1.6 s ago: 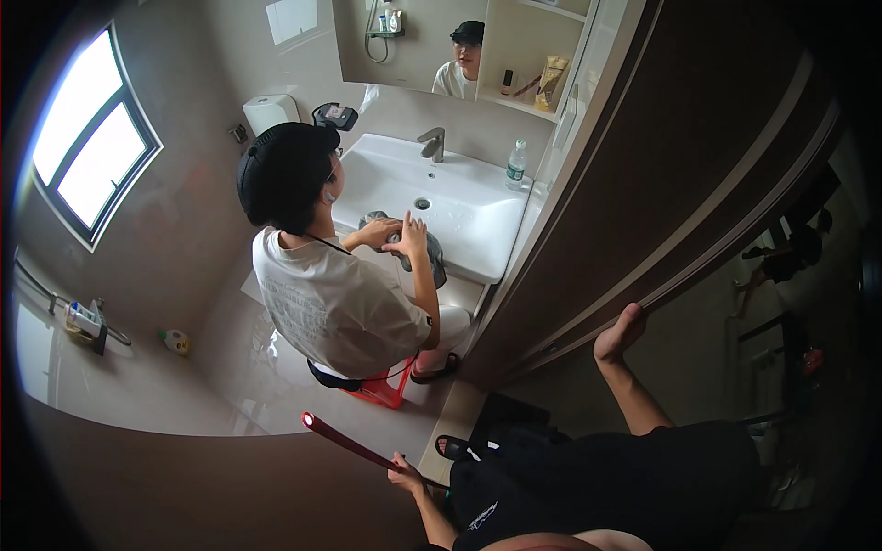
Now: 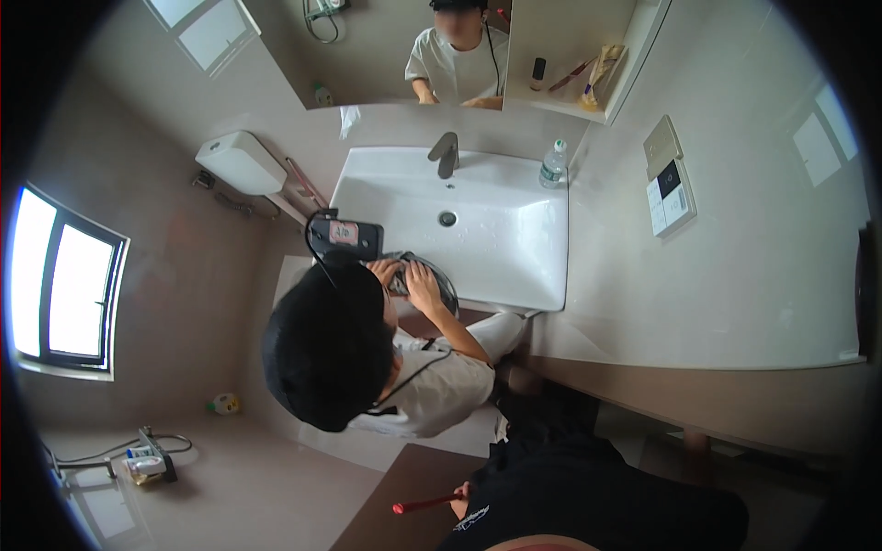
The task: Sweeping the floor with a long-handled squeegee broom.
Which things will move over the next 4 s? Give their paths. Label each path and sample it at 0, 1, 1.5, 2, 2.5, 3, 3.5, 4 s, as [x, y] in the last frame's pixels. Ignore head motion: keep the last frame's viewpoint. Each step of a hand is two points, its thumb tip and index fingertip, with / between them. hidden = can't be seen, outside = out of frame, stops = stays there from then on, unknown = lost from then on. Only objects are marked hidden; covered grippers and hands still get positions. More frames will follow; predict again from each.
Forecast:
red-handled broom with green head: [441, 501] [426, 495] [457, 473] [474, 476] [512, 485] [587, 478] [706, 456] [730, 413]
left hand: [460, 473]/[463, 477] [445, 456]/[446, 457] [479, 468]/[479, 468] [497, 472]/[499, 474] [531, 479]/[530, 482] [598, 481]/[587, 482] [684, 446]/[679, 446] [697, 408]/[690, 407]
right hand: [589, 345]/[594, 326] [502, 302]/[509, 282] [706, 392]/[688, 364] [682, 408]/[679, 376] [642, 468]/[631, 459] [664, 520]/[663, 484] [776, 463]/[761, 458] [805, 426]/[795, 433]

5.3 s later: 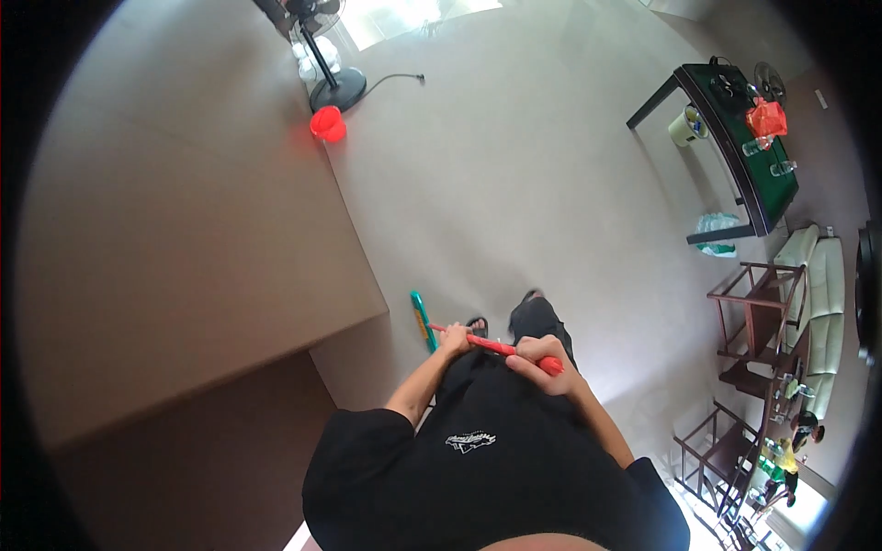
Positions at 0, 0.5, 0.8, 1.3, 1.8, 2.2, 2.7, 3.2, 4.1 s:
red-handled broom with green head: [471, 339] [497, 177] [497, 112] [539, 60] [563, 3] [597, 1] [639, 2] outside outside
left hand: [473, 343]/[470, 339] [500, 205]/[485, 211] [467, 204]/[461, 209] [470, 98]/[468, 99] [499, 39]/[496, 43] [526, 5]/[523, 7] outside/[588, 1] [645, 3]/[645, 5] outside
right hand: [512, 361]/[529, 370] [588, 54]/[606, 73] outside [632, 27]/[629, 32] outside outside [698, 10]/[692, 9] [718, 1]/outside outside

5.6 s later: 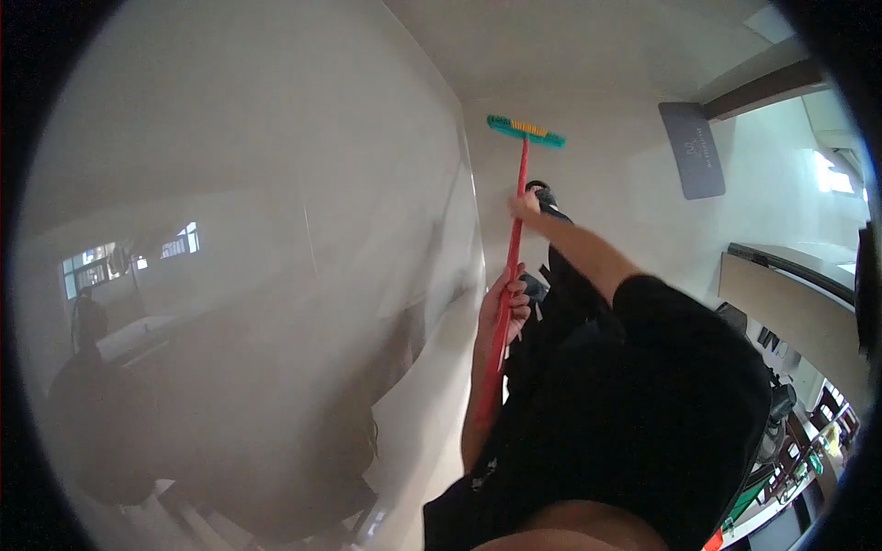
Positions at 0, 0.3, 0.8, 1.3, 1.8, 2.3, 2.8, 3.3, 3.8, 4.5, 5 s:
red-handled broom with green head: [517, 231] [481, 203] [490, 250] [509, 313] [532, 228] [555, 299] [559, 345] [599, 231] [587, 324] [634, 220] [614, 315]
left hand: [505, 272]/[522, 268] [495, 272]/[500, 262] [499, 345]/[507, 331] [525, 384]/[533, 368] [547, 305]/[552, 300] [566, 382]/[573, 379] [585, 423]/[584, 419] [622, 277]/[620, 282] [599, 394]/[598, 397] [648, 263]/[645, 272] [615, 398]/[603, 382]
right hand: [508, 207]/[506, 210] [471, 189]/[479, 191] [482, 253]/[492, 239] [490, 284]/[493, 283] [521, 240]/[519, 234] [539, 303]/[546, 293] [551, 344]/[554, 330] [585, 239]/[586, 233] [569, 342]/[571, 333] [618, 224]/[622, 211] [588, 329]/[591, 333]

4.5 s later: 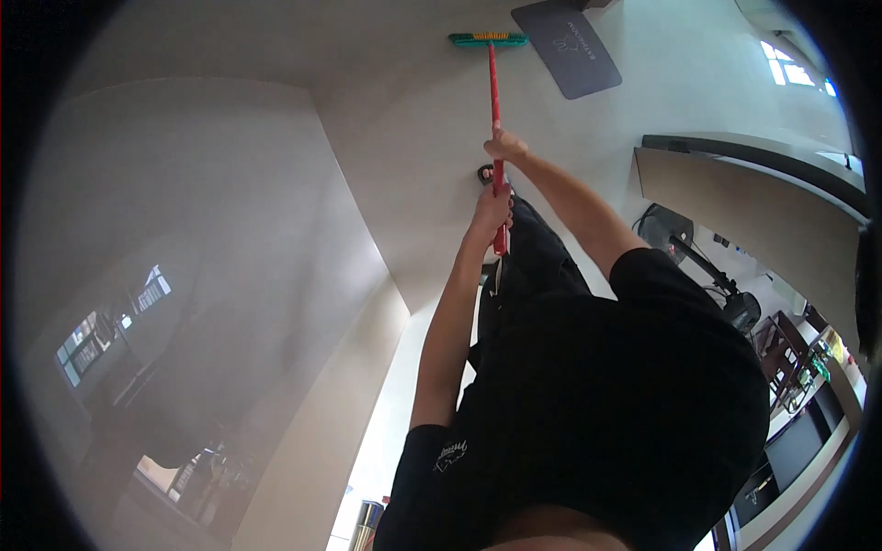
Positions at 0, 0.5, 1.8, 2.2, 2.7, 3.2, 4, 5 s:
red-handled broom with green head: [498, 135] [492, 247] [455, 311] [393, 243] [347, 227] [361, 296] [425, 373] [479, 315]
left hand: [507, 183]/[508, 194] [477, 347]/[469, 327] [456, 400]/[455, 381] [415, 323]/[411, 302] [369, 276]/[377, 280] [383, 332]/[392, 333] [427, 350]/[439, 345] [481, 273]/[475, 278]
right hand: [487, 143]/[497, 127] [477, 264]/[483, 267] [460, 304]/[470, 306] [406, 241]/[413, 217] [383, 243]/[381, 239] [398, 310]/[384, 289] [435, 391]/[446, 392] [482, 423]/[493, 409]

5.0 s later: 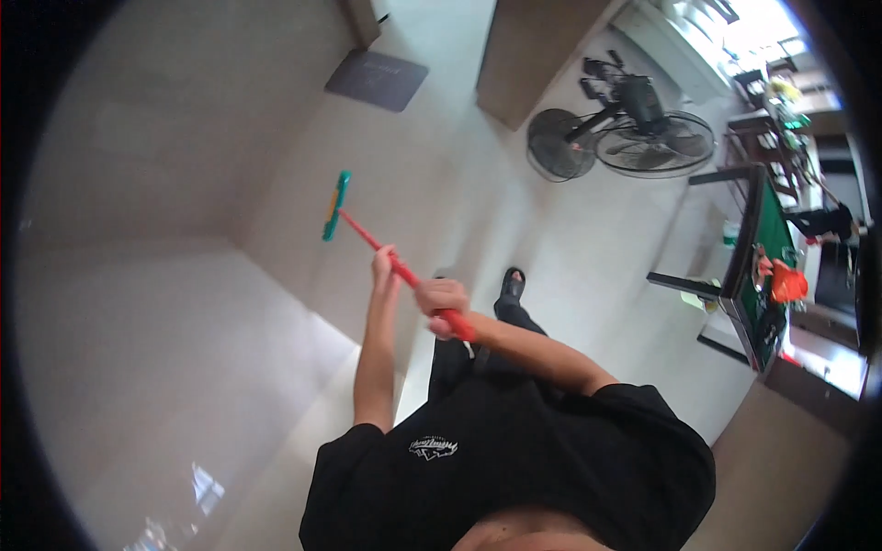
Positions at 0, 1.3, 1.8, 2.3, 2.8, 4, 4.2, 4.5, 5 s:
red-handled broom with green head: [383, 252] [508, 358] [506, 225] [533, 248] [542, 330] [517, 228] [518, 242] [518, 317] [523, 424]
left hand: [392, 243]/[390, 250] [503, 331]/[508, 326] [513, 216]/[510, 217] outside/[670, 513] outside/[641, 550] [517, 229]/[514, 232] [520, 247]/[519, 248] [520, 311]/[519, 311] [527, 406]/[529, 401]
right hand: [422, 324]/[436, 314] [541, 416]/[540, 426] [516, 278]/[520, 291] [551, 266]/[543, 278] [546, 364]/[543, 373] [517, 273]/[519, 286] [537, 297]/[531, 307] [540, 381]/[535, 388] [543, 485]/[540, 488]

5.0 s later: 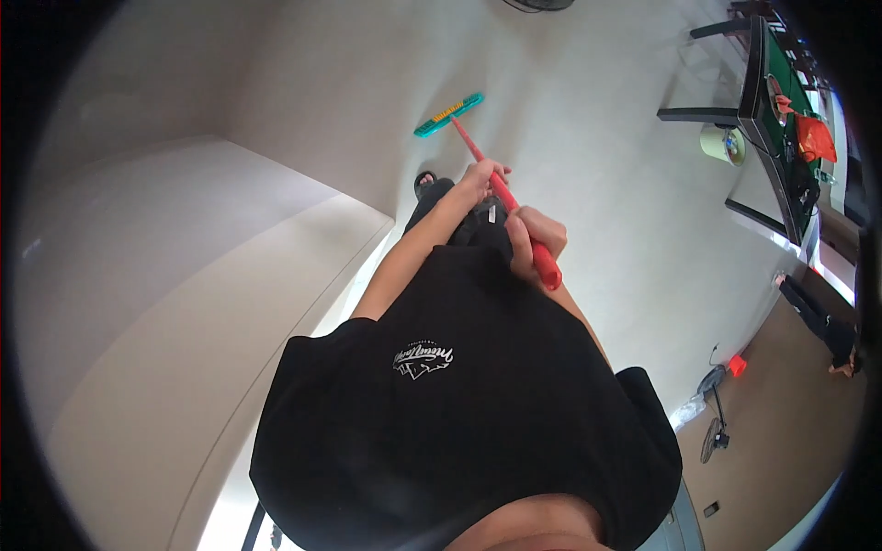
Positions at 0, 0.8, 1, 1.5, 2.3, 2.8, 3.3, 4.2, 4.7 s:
red-handled broom with green head: [487, 168] [359, 170] [423, 157] [598, 157] [729, 44] [754, 19] hidden outside outside
left hand: [503, 177]/[507, 175] [373, 165]/[378, 168] [425, 150]/[426, 158] [568, 152]/[568, 150] [692, 45]/[696, 52] [727, 18]/[729, 23] unknown
right hand: [517, 217]/[517, 232] [364, 209]/[382, 213] [442, 183]/[460, 195] [647, 198]/[653, 218] [770, 48]/[774, 69] unknown

